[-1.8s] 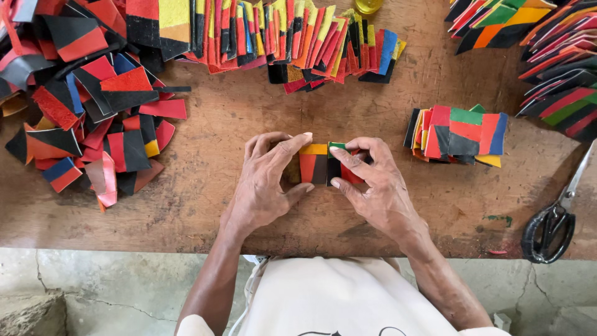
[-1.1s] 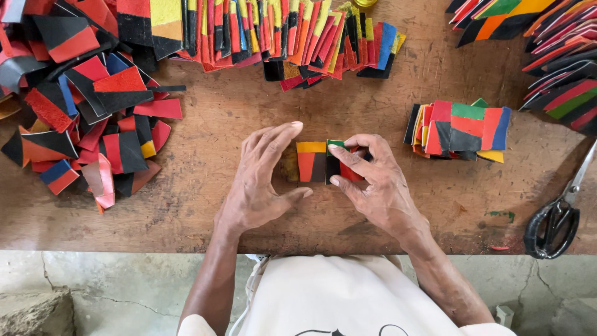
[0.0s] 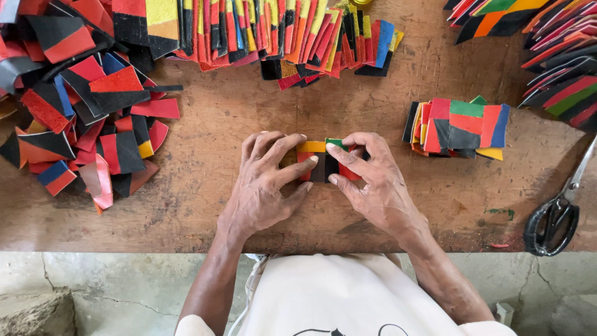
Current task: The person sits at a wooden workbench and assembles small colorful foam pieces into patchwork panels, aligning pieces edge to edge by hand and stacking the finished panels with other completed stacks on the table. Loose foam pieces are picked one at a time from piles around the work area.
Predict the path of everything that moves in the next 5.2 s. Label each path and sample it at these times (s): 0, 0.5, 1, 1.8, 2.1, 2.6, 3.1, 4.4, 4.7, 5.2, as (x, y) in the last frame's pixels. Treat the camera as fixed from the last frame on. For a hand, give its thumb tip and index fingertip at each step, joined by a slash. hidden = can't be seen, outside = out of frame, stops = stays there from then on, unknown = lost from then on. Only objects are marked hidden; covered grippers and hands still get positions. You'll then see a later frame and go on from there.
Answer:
small yellow, orange and grey foam piece: (312, 161) (310, 163) (311, 162) (316, 168) (316, 172) (313, 162) (310, 164) (304, 159) (305, 166) (289, 164)
green, black and red striped foam piece: (346, 161) (345, 162) (346, 163) (354, 172) (357, 174) (354, 179) (354, 179) (348, 176) (348, 179) (339, 170)
left hand: (306, 188)/(313, 163) (276, 154)/(280, 133) (309, 171)/(298, 132) (318, 177)/(318, 154) (326, 180)/(320, 158) (323, 171)/(309, 144) (324, 170)/(310, 143) (316, 158)/(304, 135) (318, 164)/(309, 143) (302, 152)/(296, 139)
right hand: (333, 182)/(329, 149) (332, 185)/(328, 148) (331, 184)/(328, 148) (340, 165)/(340, 148) (346, 168)/(352, 154) (341, 172)/(340, 157) (338, 169)/(338, 150) (332, 158)/(334, 149) (331, 160)/(333, 153) (351, 186)/(350, 136)

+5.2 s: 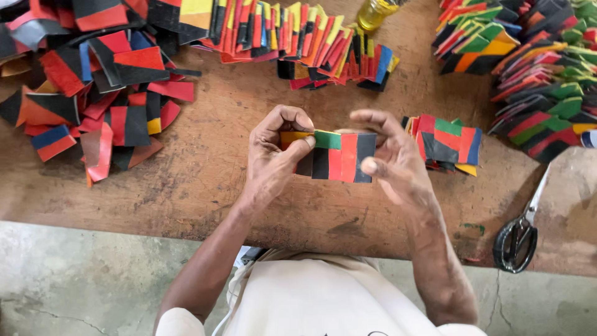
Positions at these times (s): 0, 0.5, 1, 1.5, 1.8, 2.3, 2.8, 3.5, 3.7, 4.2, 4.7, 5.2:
small yellow, orange and grey foam piece: (297, 149) (316, 151) (315, 152) (311, 150) (309, 150) (315, 145) (313, 142) (316, 140) (317, 140) (319, 132) (320, 143) (316, 147)
green, black and red striped foam piece: (343, 157) (361, 152) (358, 147) (356, 147) (353, 150) (360, 144) (358, 144) (362, 140) (363, 141) (365, 139) (362, 147) (362, 153)
left hand: (312, 138)/(309, 123) (324, 157)/(318, 129) (319, 159)/(322, 141) (319, 151)/(318, 134) (320, 149)/(319, 136) (323, 151)/(320, 126) (321, 145)/(320, 130) (322, 154)/(324, 130) (322, 154)/(323, 131) (325, 155)/(322, 131) (322, 160)/(328, 141) (327, 152)/(334, 146)
right hand: (358, 163)/(358, 122) (351, 156)/(356, 144) (349, 156)/(342, 150) (338, 155)/(336, 146) (334, 154)/(337, 150) (344, 157)/(343, 152) (337, 153)/(340, 151) (340, 159)/(343, 155) (341, 158)/(343, 155) (339, 152)/(341, 145) (336, 155)/(339, 147) (344, 154)/(339, 149)

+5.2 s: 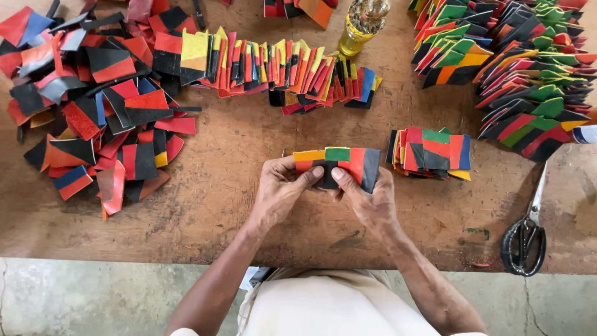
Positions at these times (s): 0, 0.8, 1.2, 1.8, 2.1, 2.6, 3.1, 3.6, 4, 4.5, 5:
small yellow, orange and grey foam piece: (310, 165) (312, 186) (418, 168) (421, 150) (419, 147) stops
green, black and red striped foam piece: (352, 168) (353, 191) (472, 169) (465, 152) (458, 154) (451, 153) stops
left hand: (319, 170)/(326, 163) (334, 173)/(332, 178) (359, 172)/(358, 154) (432, 189)/(435, 147) (428, 173)/(438, 149) (374, 100)/(381, 53) (384, 75)/(387, 41) (384, 75)/(386, 49) (381, 89)/(389, 49) (373, 78)/(402, 48) (376, 83)/(395, 51)
right hand: (336, 170)/(331, 166) (350, 189)/(346, 183) (467, 172)/(490, 147) (455, 175)/(487, 148) (445, 181)/(487, 149) (436, 129)/(451, 100) (366, 83)/(393, 31) (357, 84)/(364, 37) (364, 92)/(360, 52) (371, 94)/(357, 43) (374, 96)/(367, 57)

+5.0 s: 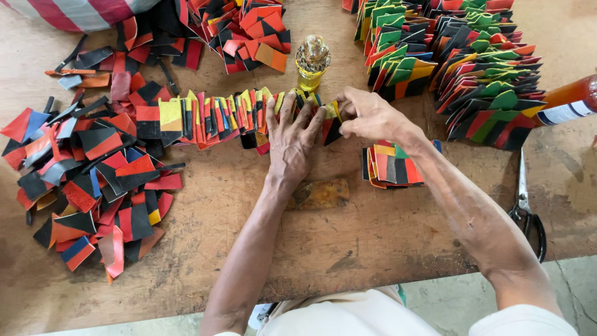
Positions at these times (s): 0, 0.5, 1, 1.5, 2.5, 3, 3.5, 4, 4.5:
green, orange and black patchwork foam piece: (331, 129) (333, 130) (339, 135) (370, 113) (304, 199) stops
small black and yellow foam piece: hidden hidden (340, 116) (395, 94) (312, 221) (321, 210) (327, 212) (318, 220) (308, 216)
left hand: (326, 116)/(333, 88) (327, 119)/(332, 92) (328, 116)/(326, 88) (329, 120)/(327, 100) (252, 190)/(249, 179) (319, 228)/(309, 199) (322, 224)/(321, 205) (317, 226)/(312, 219) (306, 222)/(308, 208)
right hand: (323, 130)/(312, 96) (317, 125)/(309, 93) (333, 129)/(325, 106) (388, 108)/(389, 84) (334, 225)/(319, 212) (349, 213)/(342, 202) outside (341, 243)/(339, 235) outside

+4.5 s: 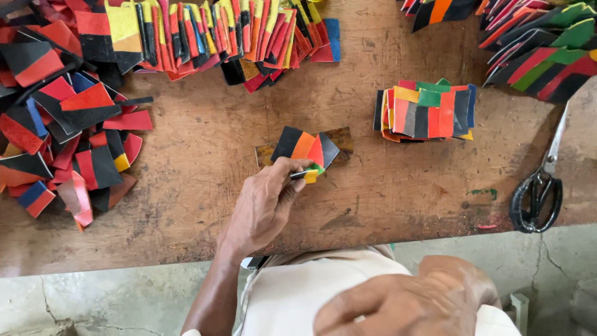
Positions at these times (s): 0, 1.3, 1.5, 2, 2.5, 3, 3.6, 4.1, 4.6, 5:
green, orange and black patchwork foam piece: (305, 151) (329, 139) (330, 146) (325, 144) (309, 154) (322, 153) (326, 151) (325, 150) (319, 156) (314, 156)
small black and yellow foam piece: (305, 175) (262, 161) (266, 166) (267, 171) stops
left hand: (303, 182)/(306, 165) (265, 171)/(251, 143) (271, 178)/(258, 145) (282, 187)/(262, 155) (291, 195)/(273, 159) (318, 186)/(319, 154) (323, 183)/(323, 151) (323, 181)/(323, 151) (310, 188)/(300, 130) (281, 192)/(270, 134)
right hand: outside (329, 160)/(334, 136) (339, 169)/(338, 163) (343, 162)/(356, 120) (359, 161)/(367, 122) (365, 164)/(371, 129) (368, 165)/(368, 131) (364, 169)/(365, 134) (333, 168)/(333, 134) (308, 182)/(299, 149)

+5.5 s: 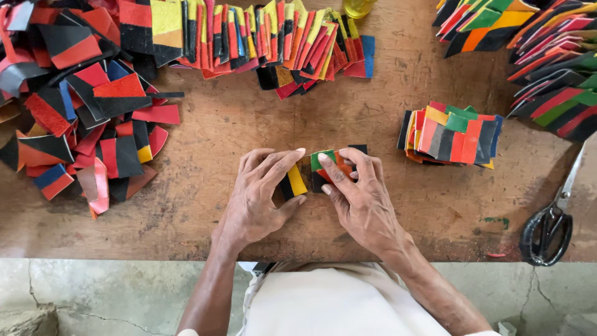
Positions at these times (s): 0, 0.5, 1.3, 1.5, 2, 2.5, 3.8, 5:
left hand: (302, 202)/(301, 147) (300, 203)/(305, 155) (297, 200)/(320, 169) (300, 200)/(322, 170) (303, 204)/(290, 148) (300, 201)/(284, 147) (301, 203)/(286, 147) (290, 207)/(284, 152)

